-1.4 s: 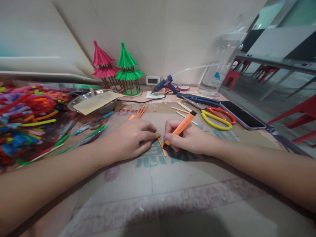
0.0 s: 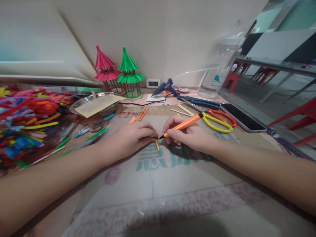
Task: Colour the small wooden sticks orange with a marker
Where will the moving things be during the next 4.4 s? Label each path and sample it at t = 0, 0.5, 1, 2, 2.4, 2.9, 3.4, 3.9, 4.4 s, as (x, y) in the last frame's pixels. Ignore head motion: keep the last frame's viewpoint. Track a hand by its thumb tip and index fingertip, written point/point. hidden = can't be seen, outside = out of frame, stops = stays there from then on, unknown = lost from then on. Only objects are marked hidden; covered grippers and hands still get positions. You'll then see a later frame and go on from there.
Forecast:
orange marker: (183, 125) (179, 130) (178, 130) (177, 130) (176, 130) (177, 130) (181, 124) (177, 128) (177, 130)
right hand: (164, 134)/(167, 134) (161, 140)/(166, 141) (162, 142)/(167, 143) (161, 140)/(166, 142) (160, 140)/(165, 142) (160, 142)/(166, 142) (164, 131)/(164, 132) (160, 135)/(166, 137) (161, 139)/(167, 140)

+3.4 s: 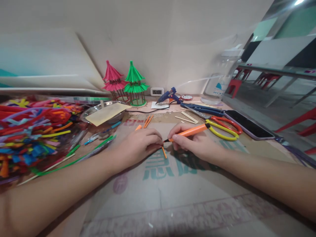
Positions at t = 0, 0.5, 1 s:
orange marker: (188, 132) (184, 136) (183, 137)
right hand: (171, 139)/(171, 140) (167, 143)/(172, 144) (168, 147)/(173, 147)

